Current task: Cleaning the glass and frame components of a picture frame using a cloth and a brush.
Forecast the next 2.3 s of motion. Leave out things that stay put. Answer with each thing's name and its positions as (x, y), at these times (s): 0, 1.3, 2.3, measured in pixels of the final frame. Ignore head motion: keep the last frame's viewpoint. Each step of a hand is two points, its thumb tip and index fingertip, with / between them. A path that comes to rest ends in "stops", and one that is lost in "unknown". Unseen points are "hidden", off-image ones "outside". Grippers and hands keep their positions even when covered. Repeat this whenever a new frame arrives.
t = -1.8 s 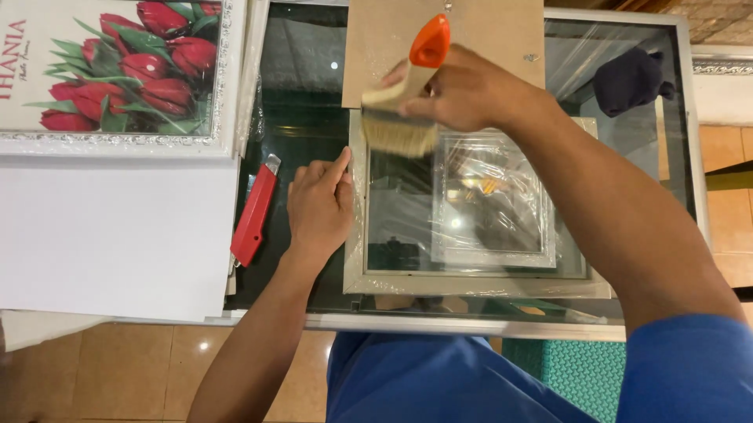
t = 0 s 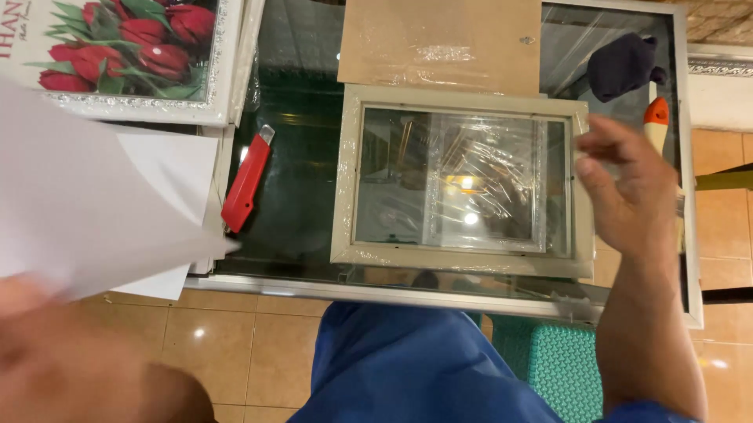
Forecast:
white paper sheet: (82, 200) (459, 92) (580, 224)
left hand: (164, 267)/(137, 225) (329, 88)/(329, 97) (191, 169)/(152, 140)
right hand: (593, 169)/(591, 124) (600, 114)/(604, 93) (691, 215)/(698, 202)

